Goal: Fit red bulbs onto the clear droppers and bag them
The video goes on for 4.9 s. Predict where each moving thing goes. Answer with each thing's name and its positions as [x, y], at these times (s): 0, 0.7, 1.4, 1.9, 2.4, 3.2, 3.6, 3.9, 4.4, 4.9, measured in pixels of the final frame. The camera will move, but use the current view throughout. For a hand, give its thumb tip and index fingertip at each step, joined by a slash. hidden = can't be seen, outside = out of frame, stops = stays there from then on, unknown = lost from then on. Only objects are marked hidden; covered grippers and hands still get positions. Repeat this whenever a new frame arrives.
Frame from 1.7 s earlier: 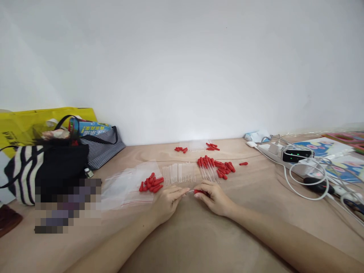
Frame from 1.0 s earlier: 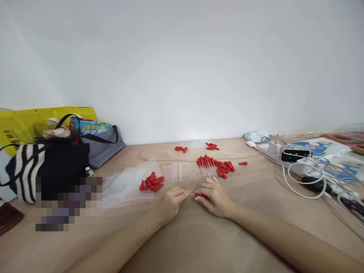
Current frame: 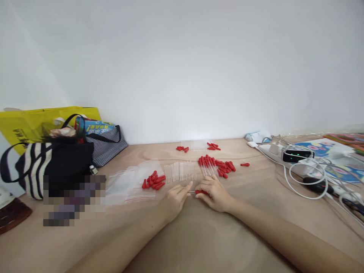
red rubber bulb: [201, 193] [202, 183] [205, 155] hidden hidden hidden hidden hidden hidden hidden
red rubber bulb: [245, 165] [245, 165] [245, 165] [243, 161] [244, 164] [201, 183] [198, 189] [198, 188] [198, 188] [197, 192]
clear dropper tube: hidden hidden hidden hidden hidden [184, 185] [185, 192] [187, 189] [189, 190] [189, 193]
left hand: [187, 194]/[194, 187] [189, 191]/[191, 192] [187, 195]/[189, 183] [186, 185]/[189, 183] [197, 170]/[196, 168] [176, 186]/[176, 190] [181, 195]/[181, 194] [183, 189]/[182, 193] [184, 191]/[187, 193] [185, 193]/[188, 195]
right hand: [196, 195]/[196, 195] [198, 184]/[198, 181] [203, 157]/[203, 152] [239, 161]/[236, 160] [245, 165]/[242, 165] [203, 186]/[197, 185] [198, 191]/[194, 193] [199, 190]/[196, 191] [196, 191]/[193, 193] [196, 194]/[195, 197]

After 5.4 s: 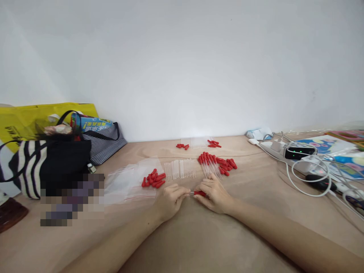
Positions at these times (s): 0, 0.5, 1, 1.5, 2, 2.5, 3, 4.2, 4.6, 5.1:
red rubber bulb: [200, 193] [198, 191] [198, 177] [200, 160] [201, 162] [199, 161] [195, 160] stops
clear dropper tube: [190, 193] [190, 192] [189, 182] [196, 176] [203, 171] [202, 170] [198, 171] stops
red rubber bulb: hidden hidden hidden [222, 172] [221, 171] [221, 170] [222, 168] [207, 188] [206, 186] [204, 187]
left hand: [187, 194]/[191, 195] [189, 192]/[192, 192] [184, 188]/[190, 184] [194, 172]/[199, 170] [207, 182]/[206, 179] [204, 180]/[205, 182] [196, 169]/[195, 169] [194, 166]/[190, 165] [179, 185]/[177, 188] [183, 195]/[182, 194]
right hand: [195, 196]/[196, 196] [194, 193]/[195, 193] [203, 180]/[200, 175] [224, 172]/[222, 172] [224, 171]/[223, 171] [223, 172]/[221, 171] [224, 170]/[223, 171] [212, 192]/[208, 191] [205, 191]/[204, 188] [202, 190]/[198, 190]

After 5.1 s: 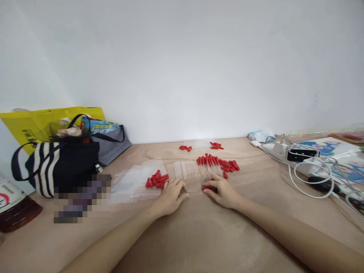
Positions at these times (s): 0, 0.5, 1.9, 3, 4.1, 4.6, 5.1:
red rubber bulb: [207, 187] [202, 188] [204, 194] [205, 191] [194, 158] [197, 160] [195, 161]
clear dropper tube: [189, 191] [192, 189] [195, 194] [195, 192] [188, 165] [193, 168] [198, 172]
left hand: [186, 195]/[185, 194] [188, 190]/[190, 192] [192, 194]/[194, 199] [193, 193]/[193, 198] [186, 167]/[191, 166] [200, 171]/[199, 167] [191, 170]/[191, 170]
right hand: [205, 190]/[202, 191] [201, 190]/[199, 192] [198, 196]/[200, 197] [199, 196]/[200, 195] [223, 180]/[221, 176] [222, 181]/[221, 177] [223, 176]/[225, 177]

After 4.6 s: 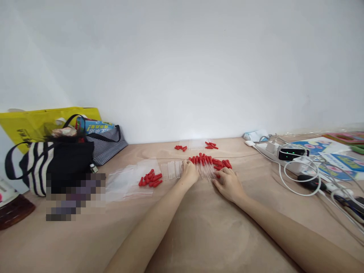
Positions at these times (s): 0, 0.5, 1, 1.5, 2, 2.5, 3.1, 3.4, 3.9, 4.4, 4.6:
red rubber bulb: [218, 176] [218, 174] [220, 173] [219, 176] [197, 187] [195, 184] [193, 187] [193, 188] [195, 191] [195, 188] [196, 187]
clear dropper tube: hidden hidden hidden [182, 181] [184, 188] [185, 189] [186, 190] stops
left hand: [194, 170]/[193, 166] [185, 169]/[185, 170] [189, 168]/[187, 165] [176, 183]/[175, 185] [179, 191]/[179, 189] [180, 188]/[179, 191] [181, 188]/[185, 190] [182, 189]/[185, 190] [184, 191]/[187, 193] [185, 190]/[188, 192] [184, 190]/[189, 190]
right hand: [215, 180]/[214, 176] [216, 176]/[218, 176] [217, 174]/[219, 175] [217, 174]/[219, 177] [201, 191]/[199, 188] [194, 186]/[193, 188] [194, 190]/[188, 190] [191, 191]/[189, 193] [191, 193]/[193, 194] [189, 192]/[191, 191] [192, 191]/[193, 189]

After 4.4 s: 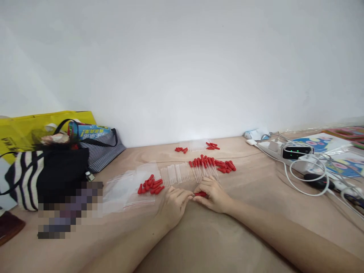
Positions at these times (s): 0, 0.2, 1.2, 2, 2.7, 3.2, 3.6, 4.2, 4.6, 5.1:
red rubber bulb: [200, 194] [202, 193] [192, 161] [190, 164] stops
clear dropper tube: [192, 196] [193, 194] hidden [192, 175] stops
red rubber bulb: hidden hidden [227, 170] [224, 171] [213, 173] [195, 196] [196, 195] [196, 200] [198, 199] [198, 198]
clear dropper tube: hidden hidden hidden hidden [183, 179] [186, 197] [187, 198] [188, 200] stops
left hand: [190, 196]/[193, 198] [189, 196]/[193, 196] [196, 171]/[197, 169] unknown
right hand: [194, 198]/[196, 196] [197, 197]/[198, 195] [224, 171]/[224, 170] [222, 171]/[222, 171] [214, 178]/[211, 174] [197, 197]/[191, 196] [197, 195]/[193, 197] [195, 203]/[191, 203] [194, 203]/[193, 203] [194, 201]/[192, 200]

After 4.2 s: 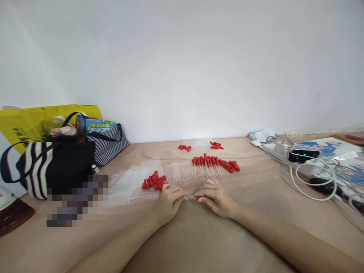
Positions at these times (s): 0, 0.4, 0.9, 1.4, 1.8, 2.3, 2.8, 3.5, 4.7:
red rubber bulb: [200, 197] [201, 197] [202, 195] [203, 193] [203, 195] [193, 161] [197, 164] [194, 162] [194, 162]
clear dropper tube: [191, 197] [192, 197] [193, 196] [194, 196] [194, 197] [191, 169] [193, 171] [195, 173] [195, 173]
red rubber bulb: hidden hidden hidden hidden hidden [230, 169] [231, 168] [232, 168] [205, 191]
left hand: [187, 195]/[189, 199] [189, 197]/[191, 202] [191, 196]/[193, 201] [190, 196]/[192, 200] [190, 197]/[192, 202] [188, 170]/[194, 165] [200, 174]/[202, 165] [178, 167]/[177, 166] [172, 167]/[170, 169]
right hand: [198, 200]/[194, 200] [198, 200]/[196, 200] [197, 198]/[195, 197] [199, 196]/[200, 196] [200, 199]/[200, 199] [225, 171]/[224, 169] [230, 169]/[229, 167] [230, 168]/[231, 171] [207, 194]/[209, 195]

